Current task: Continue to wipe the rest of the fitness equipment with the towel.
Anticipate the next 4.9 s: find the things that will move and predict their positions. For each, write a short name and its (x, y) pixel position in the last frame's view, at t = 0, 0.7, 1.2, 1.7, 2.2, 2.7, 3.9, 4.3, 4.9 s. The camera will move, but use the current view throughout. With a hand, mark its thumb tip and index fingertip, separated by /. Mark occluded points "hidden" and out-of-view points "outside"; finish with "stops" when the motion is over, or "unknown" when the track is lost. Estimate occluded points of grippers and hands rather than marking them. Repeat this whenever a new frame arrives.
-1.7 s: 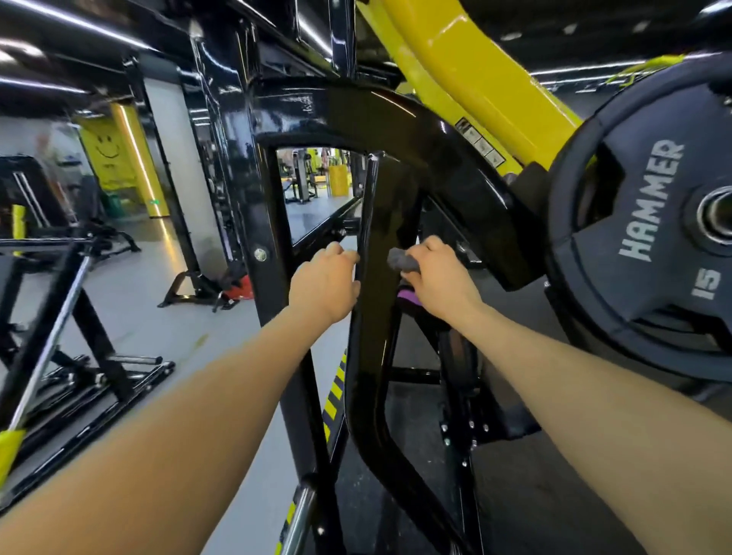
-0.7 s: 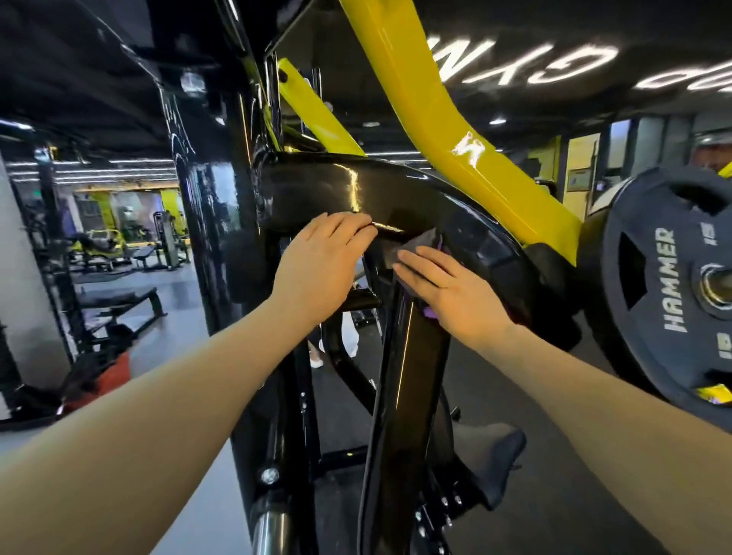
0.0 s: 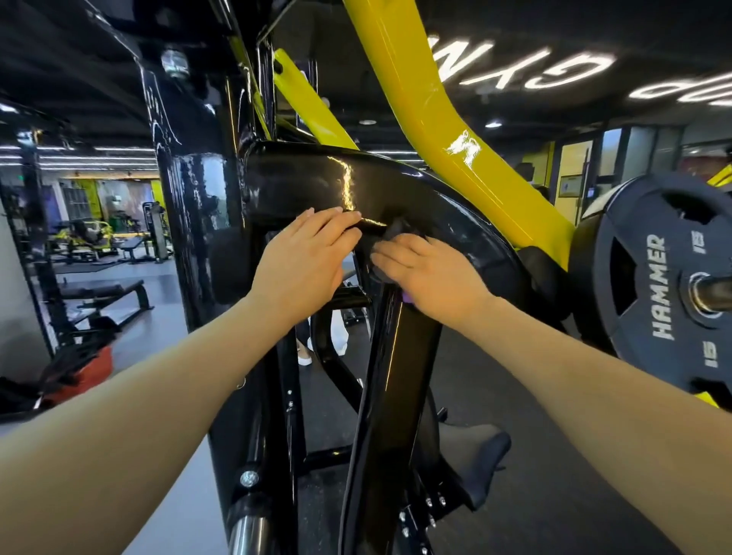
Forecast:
gray and purple towel: (396, 259) (430, 277) (433, 275) (452, 311) (428, 287) (385, 248) (425, 292) (326, 228) (246, 142)
left hand: (335, 260)/(350, 231) (340, 271)/(363, 232) (396, 298)/(389, 259) (394, 299)/(390, 260) (397, 302)/(390, 267) (367, 301)/(358, 280) (381, 305)/(377, 284) (258, 254)/(270, 218) (227, 250)/(192, 156)
right hand: (410, 282)/(380, 258) (434, 283)/(434, 249) (442, 283)/(435, 256) (457, 297)/(459, 284) (426, 311)/(425, 268) (379, 285)/(361, 269) (423, 274)/(427, 260) (322, 218)/(333, 190) (244, 129)/(270, 110)

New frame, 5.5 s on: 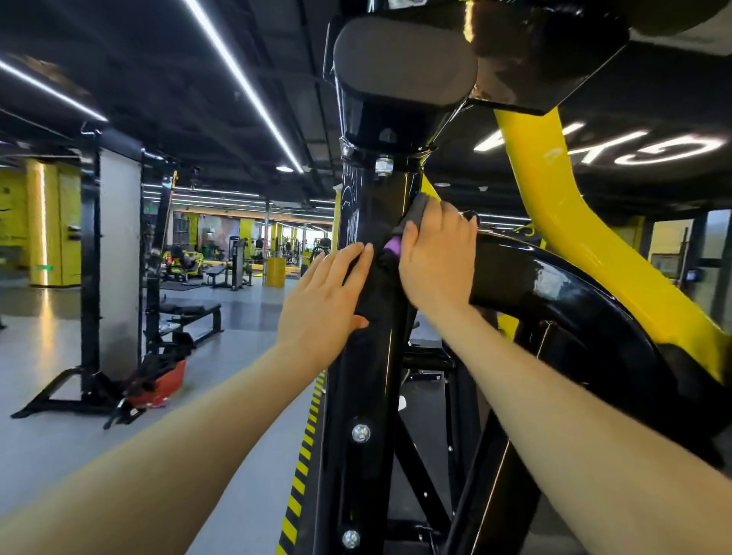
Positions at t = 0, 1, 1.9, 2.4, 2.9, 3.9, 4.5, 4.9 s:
gray and purple towel: (406, 229) (401, 253) (409, 241) (417, 230) (390, 213) (413, 336) (395, 333) (406, 339)
left hand: (360, 329)/(359, 250) (368, 316)/(367, 239) (369, 310)/(368, 234) (372, 304)/(372, 229) (354, 339)/(353, 269) (367, 313)/(367, 238) stops
right hand: (413, 228)/(431, 208) (399, 284)/(413, 231) (412, 263)/(426, 226) (430, 196)/(432, 201) (384, 214)/(417, 173) (424, 320)/(415, 316) (410, 301)/(410, 303) (415, 310)/(408, 309)

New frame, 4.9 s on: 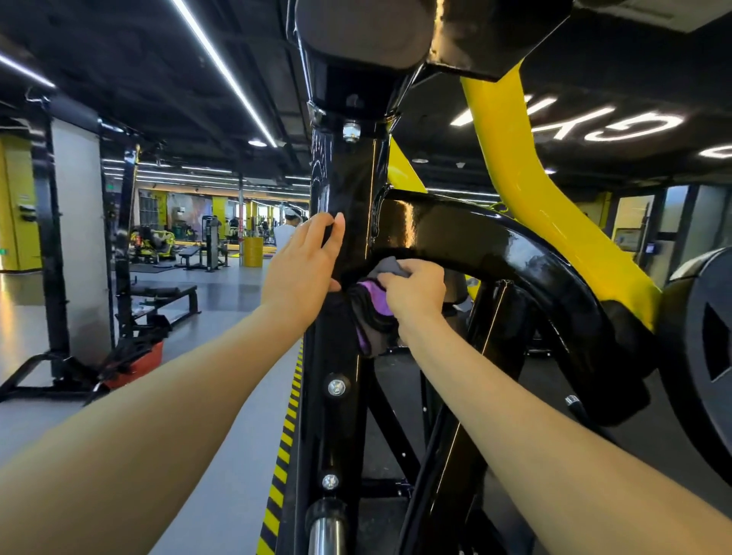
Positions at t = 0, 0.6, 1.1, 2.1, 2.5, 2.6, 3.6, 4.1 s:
gray and purple towel: (376, 300) (386, 306) (433, 359) (361, 288) (392, 340) (397, 322) outside outside
left hand: (339, 275)/(338, 204) (340, 285)/(338, 211) (366, 335)/(372, 298) (308, 316)/(313, 287) (329, 333)/(339, 302) (326, 333)/(336, 302) outside/(448, 522) outside
right hand: (384, 273)/(378, 272) (393, 280)/(378, 264) (435, 338)/(431, 314) (382, 266)/(390, 263) (386, 337)/(410, 325) (394, 306)/(419, 304) outside/(483, 510) outside

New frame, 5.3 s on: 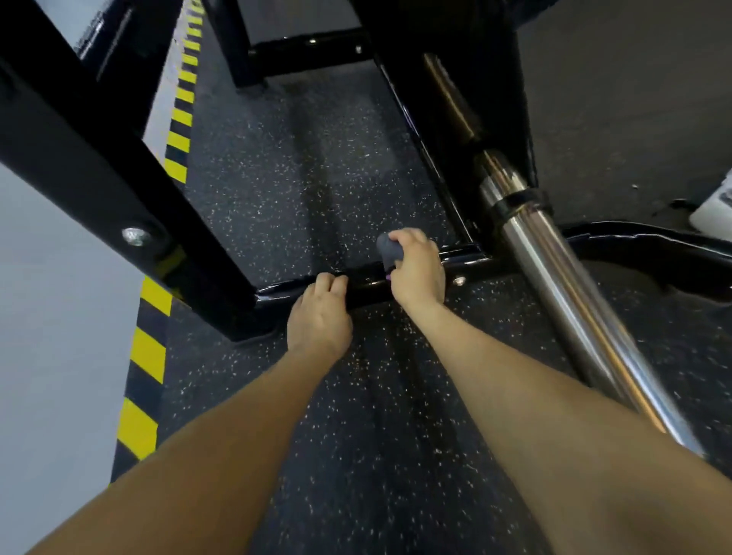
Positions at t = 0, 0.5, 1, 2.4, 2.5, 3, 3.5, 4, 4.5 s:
gray and purple towel: (391, 252) (323, 280) (280, 303) (258, 296) (256, 296) (268, 311) (243, 311) (253, 324) (259, 312)
left hand: (343, 306)/(341, 269) (275, 327)/(281, 294) (210, 351)/(227, 305) (206, 350)/(225, 303) (206, 351)/(223, 303) (222, 346)/(181, 304) (227, 338)/(190, 299) (223, 342)/(186, 297) (231, 343)/(193, 298)
right hand: (397, 266)/(391, 232) (334, 283)/(325, 256) (281, 288)/(268, 270) (266, 274)/(269, 269) (263, 295)/(265, 274) (279, 329)/(266, 324) (268, 335)/(250, 330) (274, 350)/(264, 346) (278, 320)/(257, 307)

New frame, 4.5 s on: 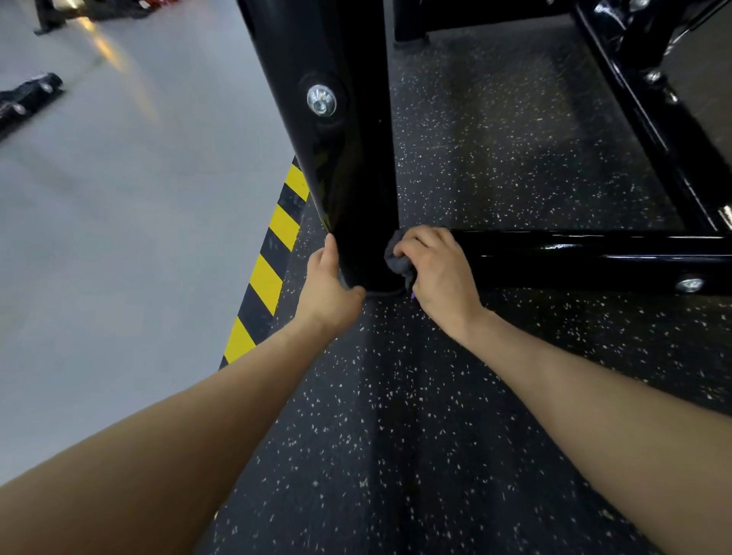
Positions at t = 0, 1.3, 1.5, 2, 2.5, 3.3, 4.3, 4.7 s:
gray and purple towel: (399, 259) (380, 274) (370, 273) (425, 308) (426, 284) (528, 306) outside hidden
left hand: (361, 286)/(334, 223) (354, 288)/(323, 221) (354, 287)/(325, 220) (370, 301)/(347, 240) (369, 296)/(347, 236) (394, 316)/(380, 251) outside unknown
right hand: (419, 274)/(399, 251) (401, 287)/(382, 270) (385, 304)/(369, 288) (450, 326)/(437, 299) (455, 317)/(440, 305) (475, 316)/(466, 307) outside unknown

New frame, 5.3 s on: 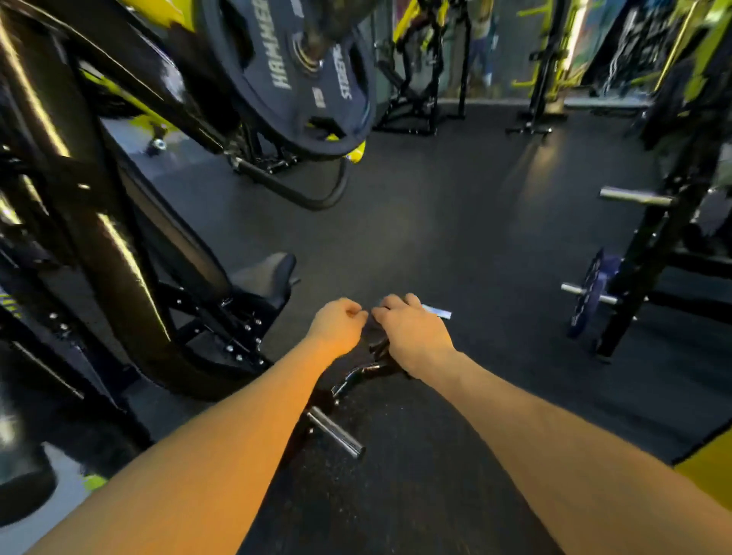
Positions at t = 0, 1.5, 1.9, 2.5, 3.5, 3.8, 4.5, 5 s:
gray and purple towel: (382, 332) outside hidden hidden hidden hidden outside hidden
left hand: (363, 310)/(363, 311) outside unknown
right hand: (393, 325)/(376, 312) outside unknown

